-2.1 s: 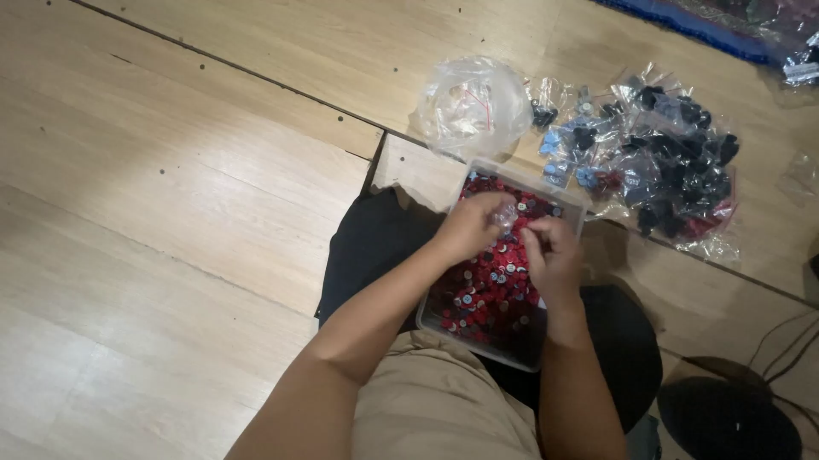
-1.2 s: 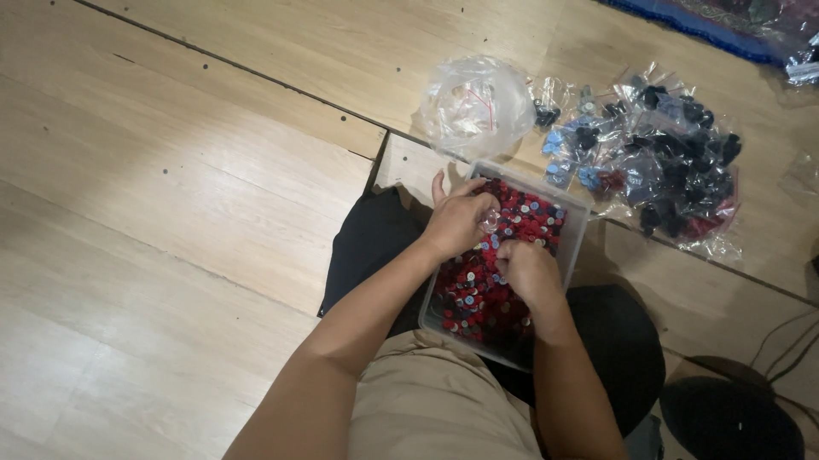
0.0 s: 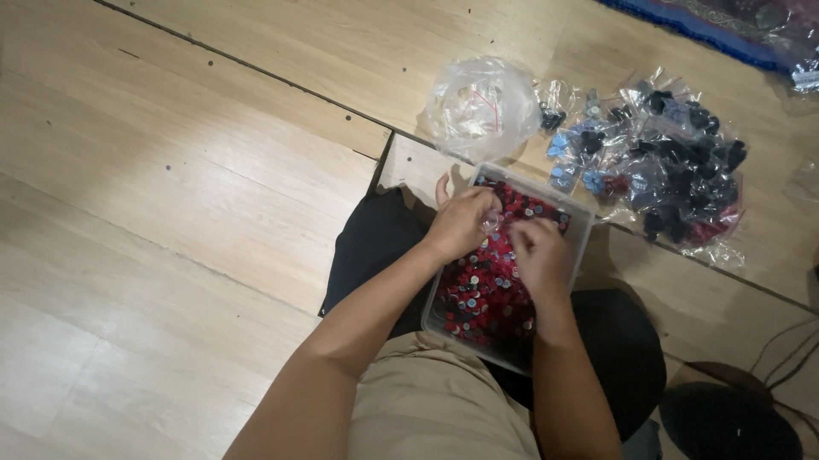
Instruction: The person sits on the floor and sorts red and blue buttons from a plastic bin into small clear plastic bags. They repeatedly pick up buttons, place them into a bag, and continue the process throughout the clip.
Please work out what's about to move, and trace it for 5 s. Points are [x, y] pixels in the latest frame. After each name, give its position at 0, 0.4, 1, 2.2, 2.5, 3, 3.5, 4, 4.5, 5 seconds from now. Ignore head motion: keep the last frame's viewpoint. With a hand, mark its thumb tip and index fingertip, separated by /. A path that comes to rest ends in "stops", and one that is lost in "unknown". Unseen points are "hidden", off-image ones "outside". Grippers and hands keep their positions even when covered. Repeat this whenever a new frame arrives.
right hand: [513, 232]/[511, 230] [511, 225]/[507, 219] [515, 224]/[514, 221] [513, 252]/[513, 241] [514, 230]/[515, 223] [520, 228]/[517, 225] [489, 259]/[485, 257] [490, 269]/[492, 262] [485, 236]/[488, 231] [484, 270]/[482, 264]

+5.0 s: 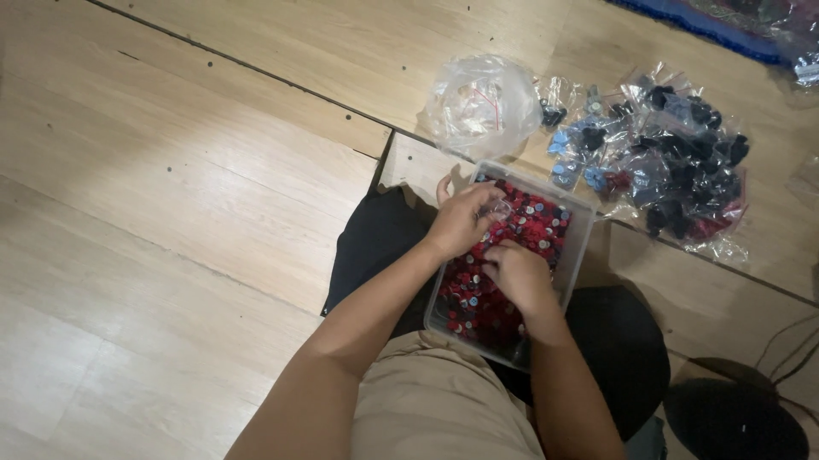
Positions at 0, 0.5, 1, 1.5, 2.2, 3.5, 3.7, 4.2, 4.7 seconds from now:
right hand: [486, 268]/[484, 262] [507, 223]/[511, 221] [481, 261]/[481, 250] [511, 246]/[505, 240] [516, 229]/[512, 222] [499, 251]/[496, 247] [500, 255]/[498, 247] [516, 224]/[515, 226] [528, 222]/[521, 214]

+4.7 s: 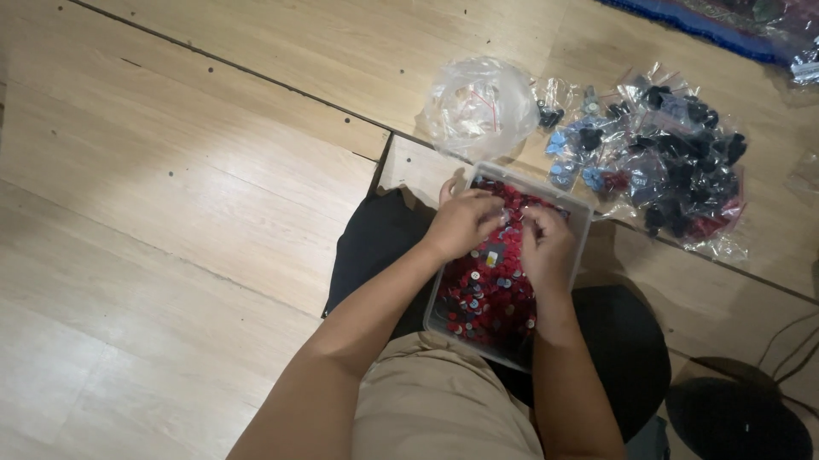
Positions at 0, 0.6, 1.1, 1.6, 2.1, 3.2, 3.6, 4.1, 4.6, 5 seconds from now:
small clear zip bag: [503, 217] [494, 213] [496, 214] [500, 222] [500, 218] [494, 212] [496, 224] [494, 206] [496, 221] [491, 202]
left hand: [500, 223]/[504, 206] [498, 221]/[500, 202] [498, 222]/[498, 207] [496, 231]/[503, 207] [498, 225]/[504, 203] [496, 221]/[499, 200] [498, 232]/[504, 209] [491, 211]/[499, 194] [492, 222]/[502, 206] [487, 208]/[495, 184]
right hand: [529, 222]/[522, 213] [494, 241]/[493, 233] [517, 228]/[512, 223] [516, 221]/[512, 208] [529, 219]/[522, 204] [502, 248]/[502, 243] [502, 230]/[504, 221] [494, 233]/[493, 223] [503, 223]/[503, 218] [465, 257]/[475, 231]

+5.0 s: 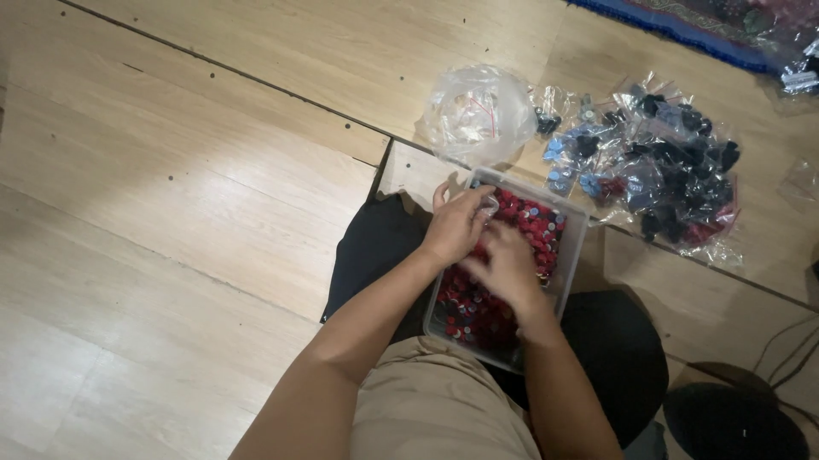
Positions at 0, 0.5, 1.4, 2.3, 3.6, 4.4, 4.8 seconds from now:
small clear zip bag: [489, 207] [489, 208] [489, 209] [496, 228] stops
left hand: [485, 214]/[493, 190] [485, 216]/[493, 193] [482, 217]/[494, 196] [493, 230]/[504, 213] stops
right hand: [463, 261]/[473, 236] [510, 255]/[508, 249] [495, 246]/[490, 242] [504, 228]/[507, 231] [506, 246]/[506, 246] [500, 251]/[499, 243] [498, 243]/[498, 241]

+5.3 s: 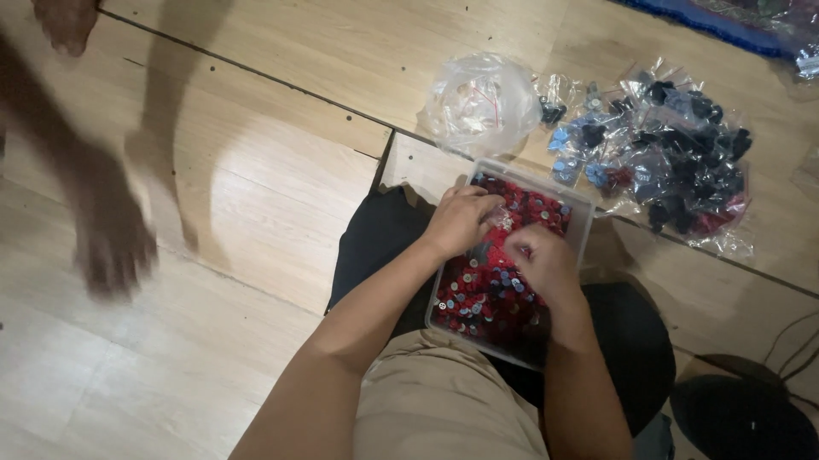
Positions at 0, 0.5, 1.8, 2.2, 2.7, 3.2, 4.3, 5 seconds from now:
right hand: [504, 248]/[504, 245] [508, 244]/[504, 240] [514, 256]/[518, 247] [517, 250]/[519, 247] [525, 228]/[525, 223] [508, 242]/[509, 236] [509, 253]/[511, 245] [527, 230]/[523, 235]

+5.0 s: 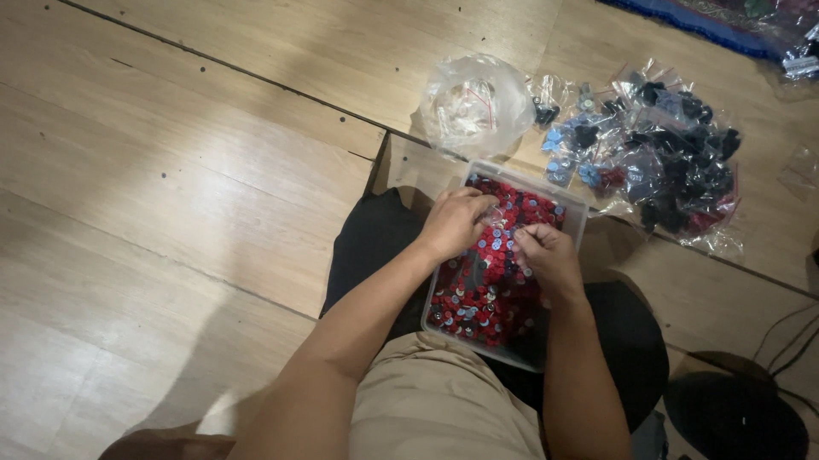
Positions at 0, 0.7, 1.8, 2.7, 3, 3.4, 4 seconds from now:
large translucent plastic bag: [476, 106] [476, 106] [476, 106] [474, 111] [475, 100] [460, 113] [463, 116]
small clear zip bag: hidden hidden hidden hidden hidden [448, 143] [520, 221]
left hand: [486, 223]/[496, 204] [493, 233]/[491, 216] [500, 228]/[496, 229] [467, 149]/[459, 113] [449, 126]/[452, 118] [451, 145]/[453, 129] [520, 217]/[525, 214]
right hand: [521, 232]/[517, 237] [496, 227]/[511, 215] [499, 232]/[497, 230] [488, 250]/[486, 235] [486, 248]/[484, 233] [498, 226]/[497, 219] [528, 222]/[538, 207]

